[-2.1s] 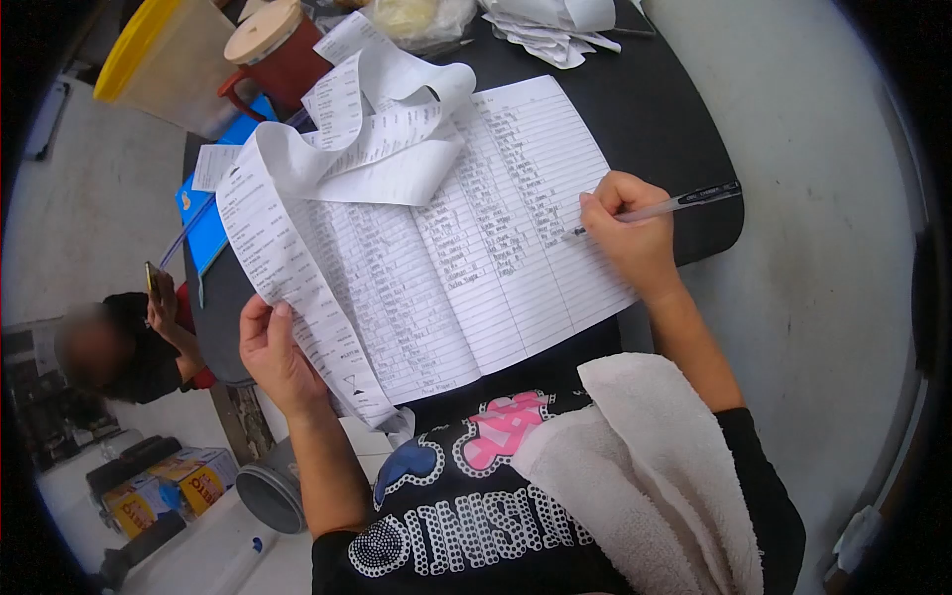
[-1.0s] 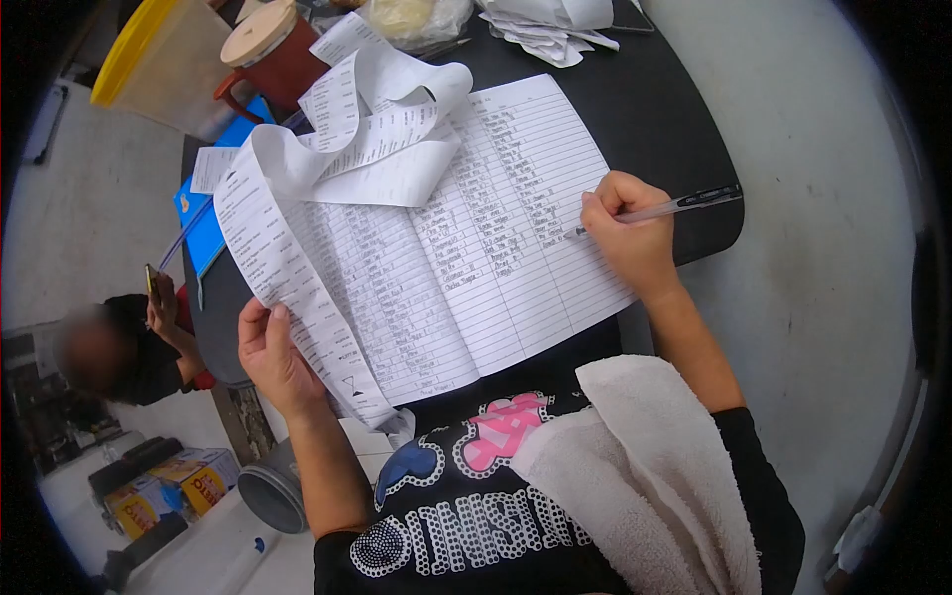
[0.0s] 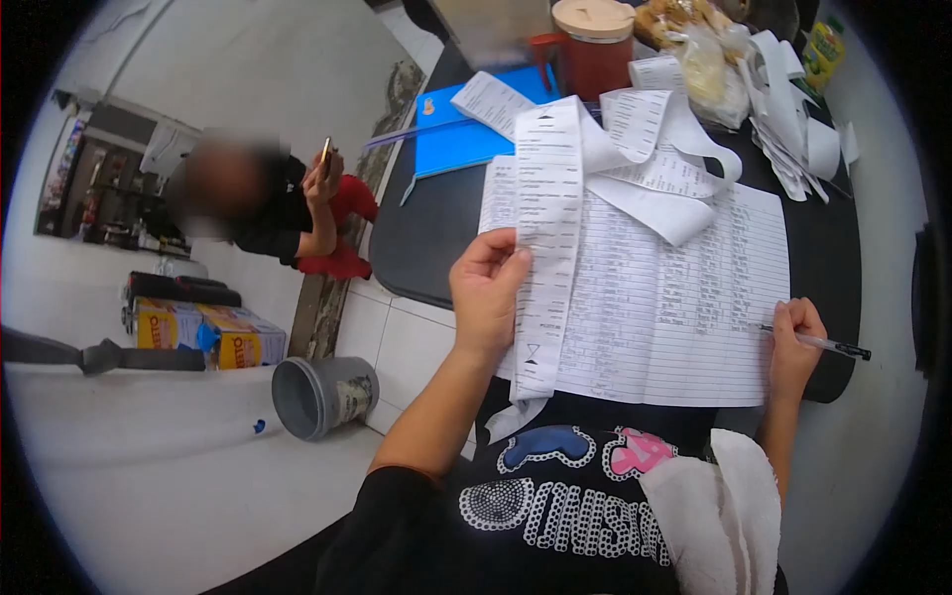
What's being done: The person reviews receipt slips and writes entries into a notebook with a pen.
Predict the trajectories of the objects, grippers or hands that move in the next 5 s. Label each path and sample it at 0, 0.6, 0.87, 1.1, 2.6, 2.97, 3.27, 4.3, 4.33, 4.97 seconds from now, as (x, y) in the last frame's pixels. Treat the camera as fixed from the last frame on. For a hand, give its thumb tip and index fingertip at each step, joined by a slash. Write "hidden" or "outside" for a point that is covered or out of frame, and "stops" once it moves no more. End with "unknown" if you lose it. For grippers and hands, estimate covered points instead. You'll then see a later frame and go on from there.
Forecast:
clear pen with black cap: (815, 341) (812, 342) (813, 340) (814, 339) (801, 353) stops
left hand: (528, 254)/(523, 234) (526, 256)/(508, 218) (527, 256)/(506, 217) (525, 252)/(505, 215) (521, 251)/(511, 222) stops
right hand: (779, 304)/(788, 333) (779, 304)/(790, 332) (779, 304)/(789, 332) (781, 305)/(788, 330) (762, 318)/(771, 343) stops

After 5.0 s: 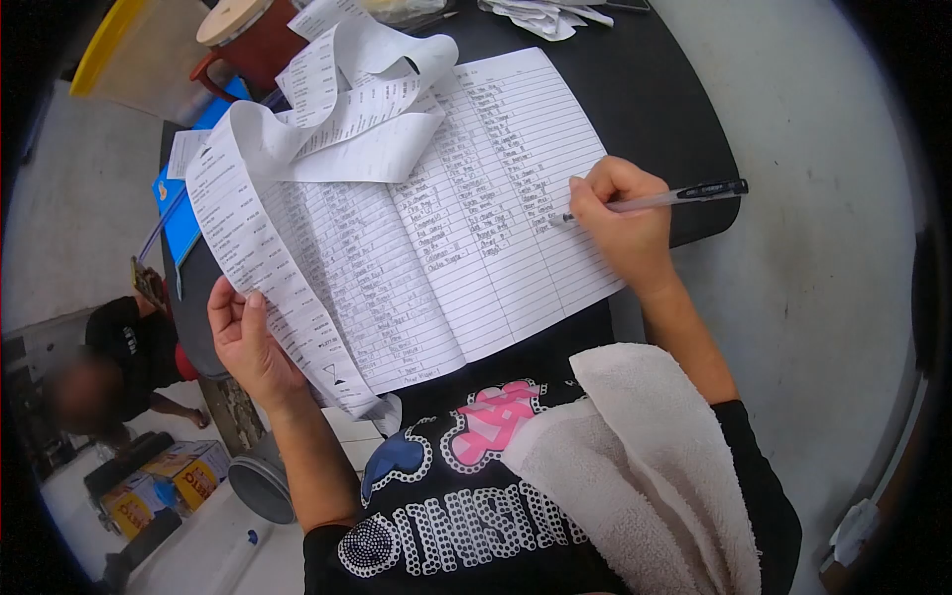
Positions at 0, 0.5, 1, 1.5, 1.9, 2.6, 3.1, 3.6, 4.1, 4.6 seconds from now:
right hand: (574, 188)/(602, 211) (579, 190)/(604, 212) (562, 204)/(589, 226) (567, 200)/(594, 224) (570, 199)/(598, 222) (572, 197)/(600, 221) (580, 194)/(605, 218) stops

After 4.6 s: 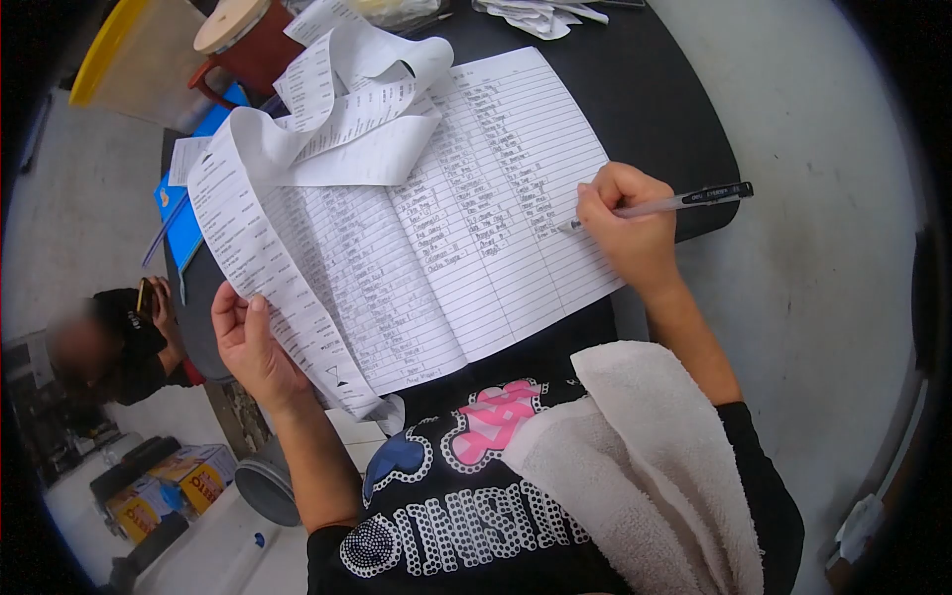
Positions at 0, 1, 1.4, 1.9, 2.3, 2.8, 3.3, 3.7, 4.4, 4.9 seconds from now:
clear pen with black cap: (657, 204) (659, 204) (658, 195) (654, 193) (657, 174) (655, 177) (653, 178) (655, 177) (659, 180) (654, 170)

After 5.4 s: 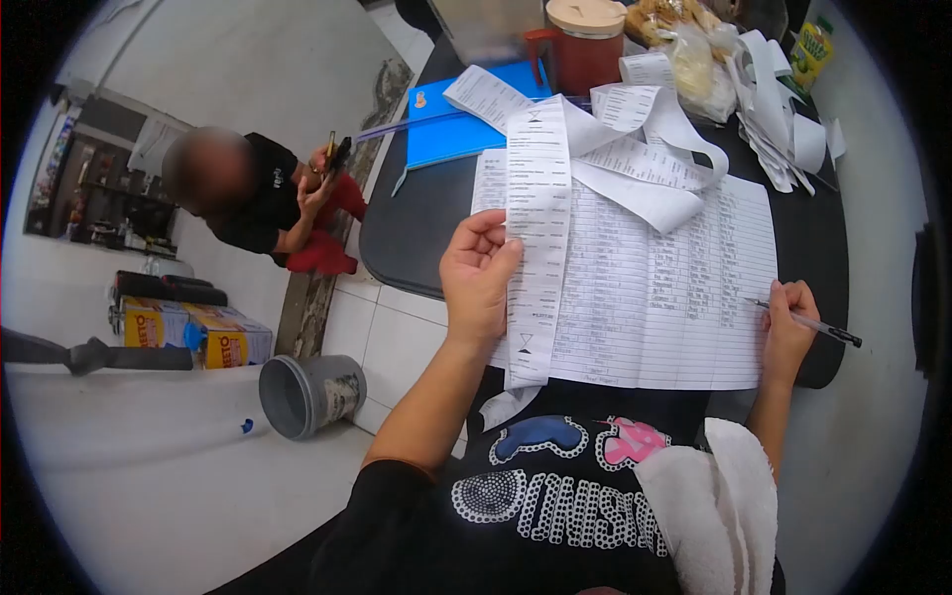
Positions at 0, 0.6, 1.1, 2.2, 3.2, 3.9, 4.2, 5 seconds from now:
long white receipt strip: (538, 190) (533, 193) (521, 186) (522, 179) (516, 192) stops
left hand: (520, 245)/(503, 214) (512, 244)/(505, 230) (504, 227)/(500, 212) stops

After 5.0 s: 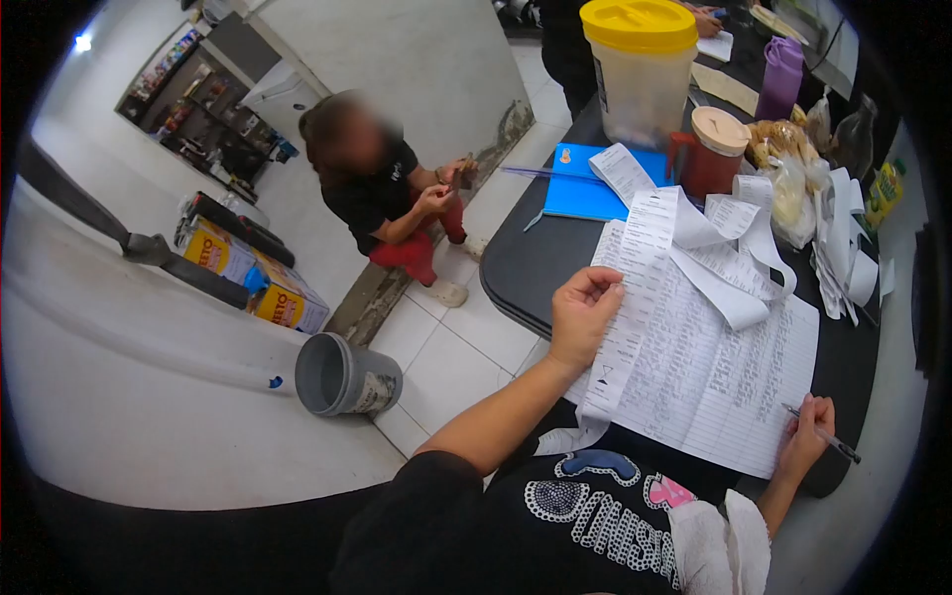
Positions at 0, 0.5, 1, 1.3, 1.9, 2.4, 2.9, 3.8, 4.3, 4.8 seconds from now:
clear pen with black cap: (823, 434) (823, 434) (822, 435) (822, 434) (829, 411) (830, 419) (825, 425) (819, 433) (831, 422) (827, 424)
left hand: (620, 291)/(618, 279) (621, 291)/(609, 261) stops

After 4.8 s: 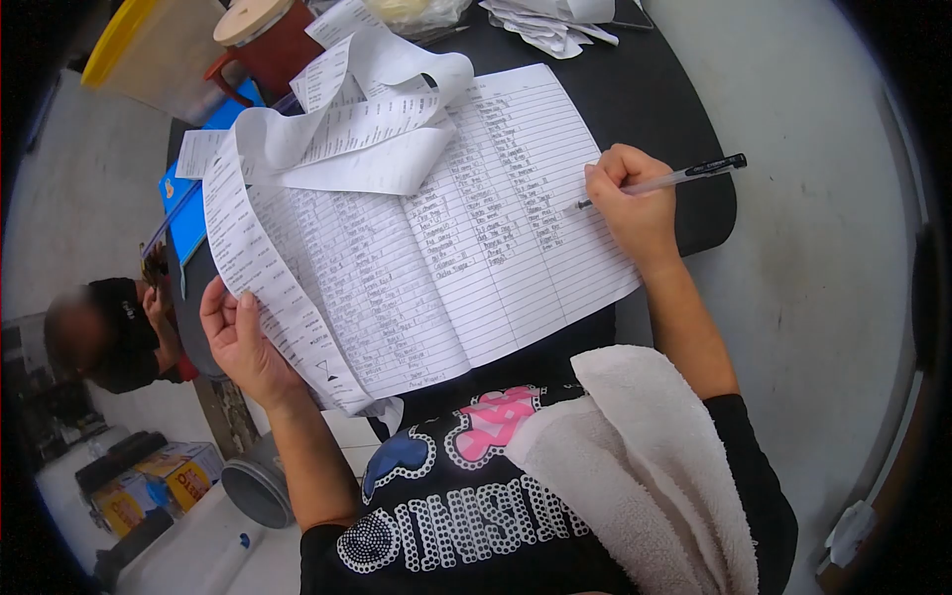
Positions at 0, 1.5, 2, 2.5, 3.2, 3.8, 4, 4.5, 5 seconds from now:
clear pen with black cap: (660, 183) (658, 205) (657, 203) (649, 200) (662, 194) (661, 199) (662, 198) (662, 199) (367, 266)
left hand: (246, 296)/(223, 276) (244, 298)/(223, 279) (242, 298)/(220, 279) (240, 295)/(218, 279) (253, 294)/(221, 278) (255, 297)/(246, 285) (258, 298)/(243, 275) (261, 299)/(241, 277) (267, 302)/(243, 272)
right hand: (588, 171)/(609, 193) (587, 193)/(612, 215) (583, 190)/(607, 213) (579, 185)/(604, 209) (602, 177)/(624, 202) (601, 175)/(628, 200) (601, 177)/(629, 202) (600, 175)/(629, 201) (315, 261)/(312, 283)

